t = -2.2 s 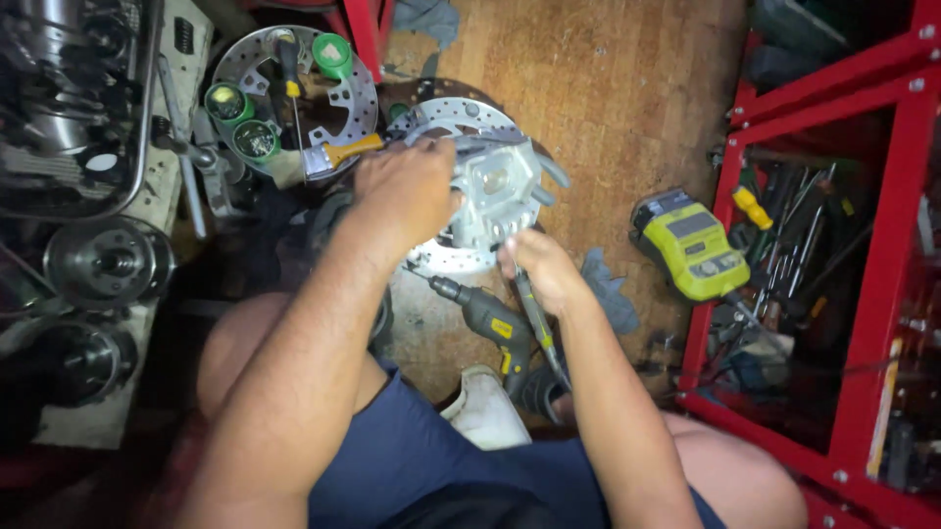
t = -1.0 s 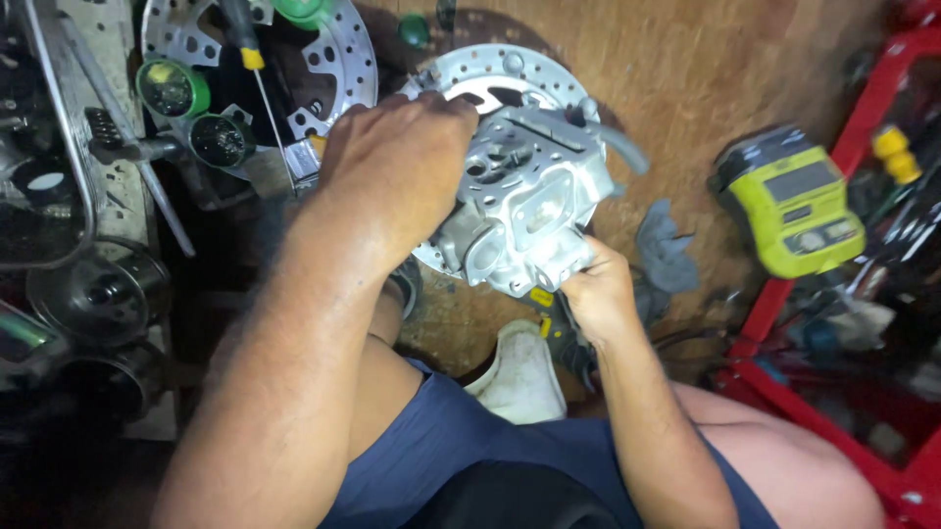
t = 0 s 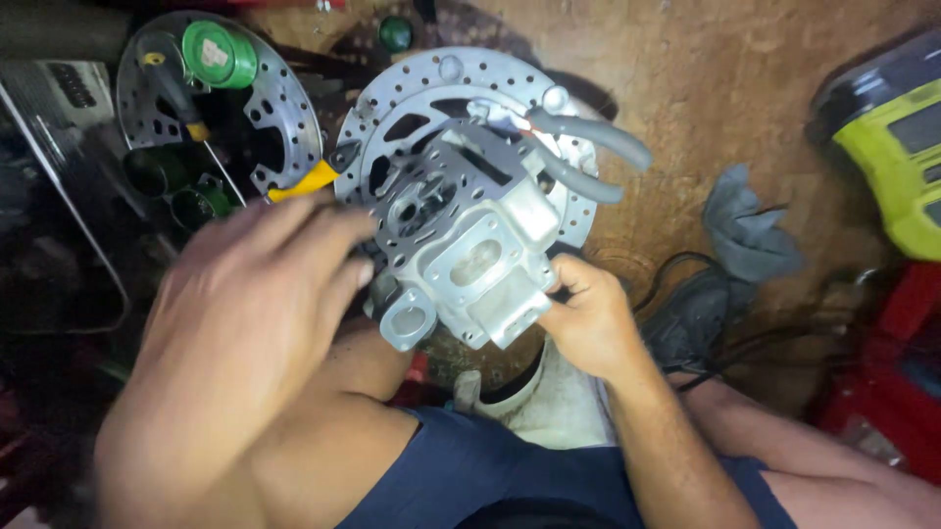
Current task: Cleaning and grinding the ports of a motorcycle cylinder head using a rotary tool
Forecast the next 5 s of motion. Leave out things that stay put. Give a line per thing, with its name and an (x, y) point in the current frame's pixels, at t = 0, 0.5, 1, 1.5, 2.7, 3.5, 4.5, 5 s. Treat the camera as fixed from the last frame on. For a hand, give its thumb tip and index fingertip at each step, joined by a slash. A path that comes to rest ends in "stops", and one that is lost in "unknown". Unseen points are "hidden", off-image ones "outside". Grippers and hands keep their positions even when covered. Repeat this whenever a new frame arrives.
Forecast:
silver motorcycle cylinder head: (470, 235) (470, 235) (470, 235) (470, 235) (470, 235) (470, 235) (470, 235) (494, 220)
left hand: (359, 277)/(365, 228) (305, 229)/(309, 208) (319, 193)/(317, 180) (297, 188)/(308, 172) (327, 207)/(324, 186) (335, 205)/(331, 182) (294, 366)/(266, 347) (497, 372)/(477, 266)
right hand: (522, 299)/(540, 306) (825, 374)/(839, 354) outside outside outside outside (601, 340)/(619, 293) (522, 248)/(510, 244)

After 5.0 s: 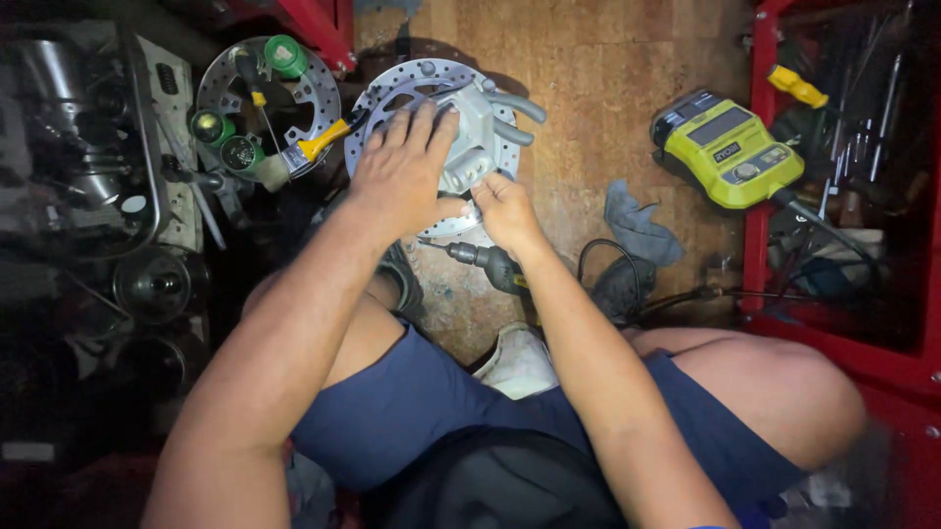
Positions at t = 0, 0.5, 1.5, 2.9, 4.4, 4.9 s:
silver motorcycle cylinder head: (459, 140) (451, 136) (441, 122) (508, 146) (446, 141) (442, 145)
left hand: (464, 212)/(451, 117) (465, 198)/(435, 99) (463, 198)/(434, 96) (259, 248)/(244, 236) (353, 118)/(349, 95) (340, 86)/(351, 97)
right hand: (477, 182)/(469, 186) (476, 184)/(470, 194) (524, 221)/(516, 212) (598, 156)/(607, 147) (505, 147)/(478, 141) (510, 121)/(519, 102)

